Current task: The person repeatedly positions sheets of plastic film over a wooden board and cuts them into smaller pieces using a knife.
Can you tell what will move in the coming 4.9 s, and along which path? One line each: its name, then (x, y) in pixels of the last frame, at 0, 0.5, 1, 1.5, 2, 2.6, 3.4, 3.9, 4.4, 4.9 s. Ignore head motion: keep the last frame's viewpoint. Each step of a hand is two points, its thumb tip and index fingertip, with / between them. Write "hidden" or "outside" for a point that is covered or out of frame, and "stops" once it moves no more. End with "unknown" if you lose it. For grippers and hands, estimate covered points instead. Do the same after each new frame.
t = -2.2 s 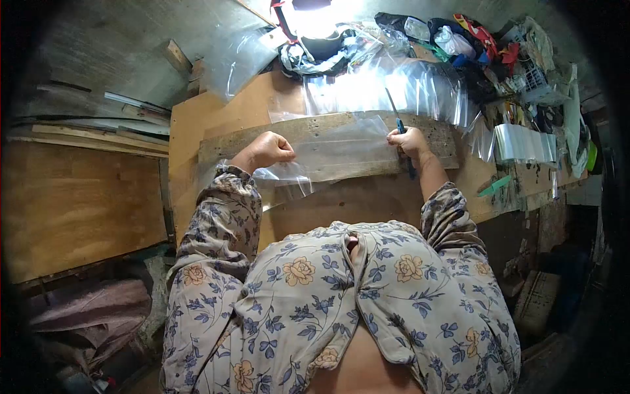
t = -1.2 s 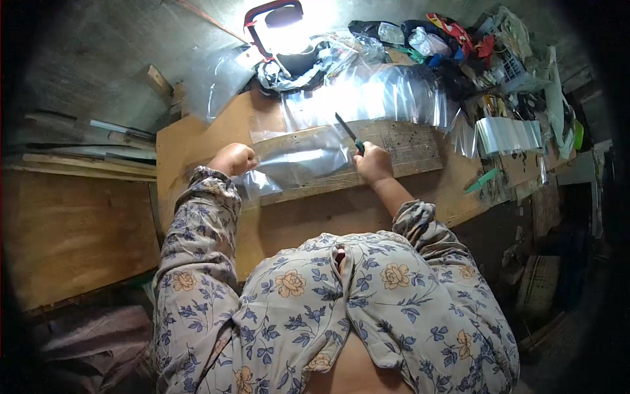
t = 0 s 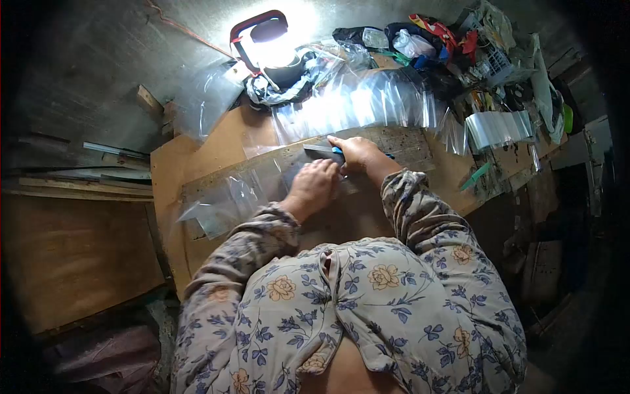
knife with blue and black handle: (337, 154) (372, 193) (350, 184) (344, 133) (366, 121) (296, 161) (337, 162) (319, 160) (301, 164) (286, 176)
long clear plastic film sheet: (266, 185) (259, 184) (261, 179) (263, 175) (276, 178) (242, 199) (248, 213) (261, 205) (272, 196) (266, 198)
left hand: (333, 179)/(334, 165) (333, 174)/(338, 157) (331, 176)/(336, 152) (327, 172)/(327, 143) (286, 187)/(270, 159) (283, 210)/(278, 196) (211, 188)/(227, 175) (262, 206)/(255, 205) (263, 196)/(261, 192) (267, 202)/(267, 193)
right hand: (345, 170)/(331, 137) (368, 208)/(375, 183) (352, 197)/(354, 181) (345, 145)/(350, 131) (360, 124)/(362, 123) (295, 172)/(305, 160) (323, 175)/(327, 172) (290, 179)/(291, 167) (294, 184)/(289, 170) (283, 192)/(281, 174)

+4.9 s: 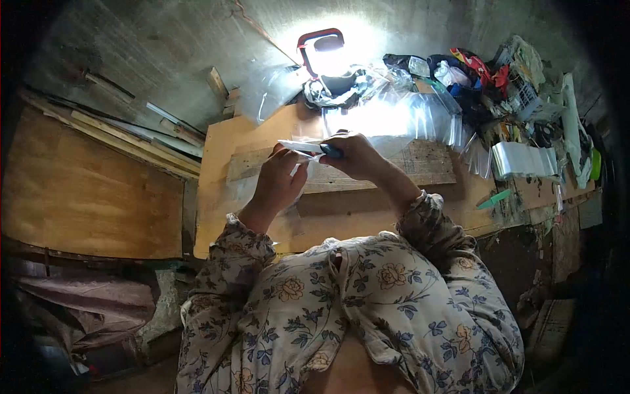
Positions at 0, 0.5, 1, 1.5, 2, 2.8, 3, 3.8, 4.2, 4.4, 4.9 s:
knife with blue and black handle: (326, 150) (336, 123) (409, 119) (393, 152) (387, 149) (375, 155) (380, 164) (383, 159) (399, 204) (396, 195) (393, 173)
long clear plastic film sheet: (306, 163) (308, 159) (324, 166) (324, 176) (316, 178) (320, 174) (322, 172) (311, 172) stops
left hand: (306, 164)/(309, 155) (304, 171)/(298, 162) (280, 171)/(279, 171) (291, 177)/(285, 179) (288, 174)/(285, 173) (286, 172)/(280, 170) (285, 171)/(278, 170) (375, 176)/(375, 161) (371, 172)/(379, 158) (370, 173)/(379, 158) (370, 175)/(376, 151)
right hand: (321, 162)/(322, 148) (326, 134)/(331, 128) (399, 130)/(396, 131) (382, 160)/(384, 160) (380, 159)/(384, 155) (380, 159)/(382, 157) (383, 165)/(381, 161) (387, 176)/(388, 146) (401, 216)/(405, 203) (397, 207)/(400, 194) (396, 183)/(396, 172)

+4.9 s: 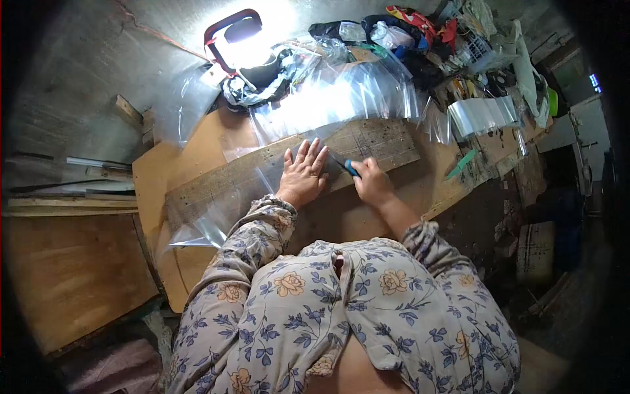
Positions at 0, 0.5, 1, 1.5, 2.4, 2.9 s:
knife with blue and black handle: (350, 167) (311, 148) (362, 82) (276, 182) (250, 184) (267, 184)
long clear plastic film sheet: (256, 191) (245, 198) (260, 195) (216, 230) (231, 247) (224, 241)
left hand: (324, 175)/(325, 148) (297, 172)/(291, 151) (266, 194)/(255, 178) (182, 258)/(219, 228) (224, 250)/(224, 238) (204, 242)/(200, 242)
right hand: (355, 177)/(352, 165) (312, 157)/(317, 150) (347, 93)/(359, 83) (272, 191)/(275, 184) (236, 218)/(228, 197) (244, 211)/(244, 192)

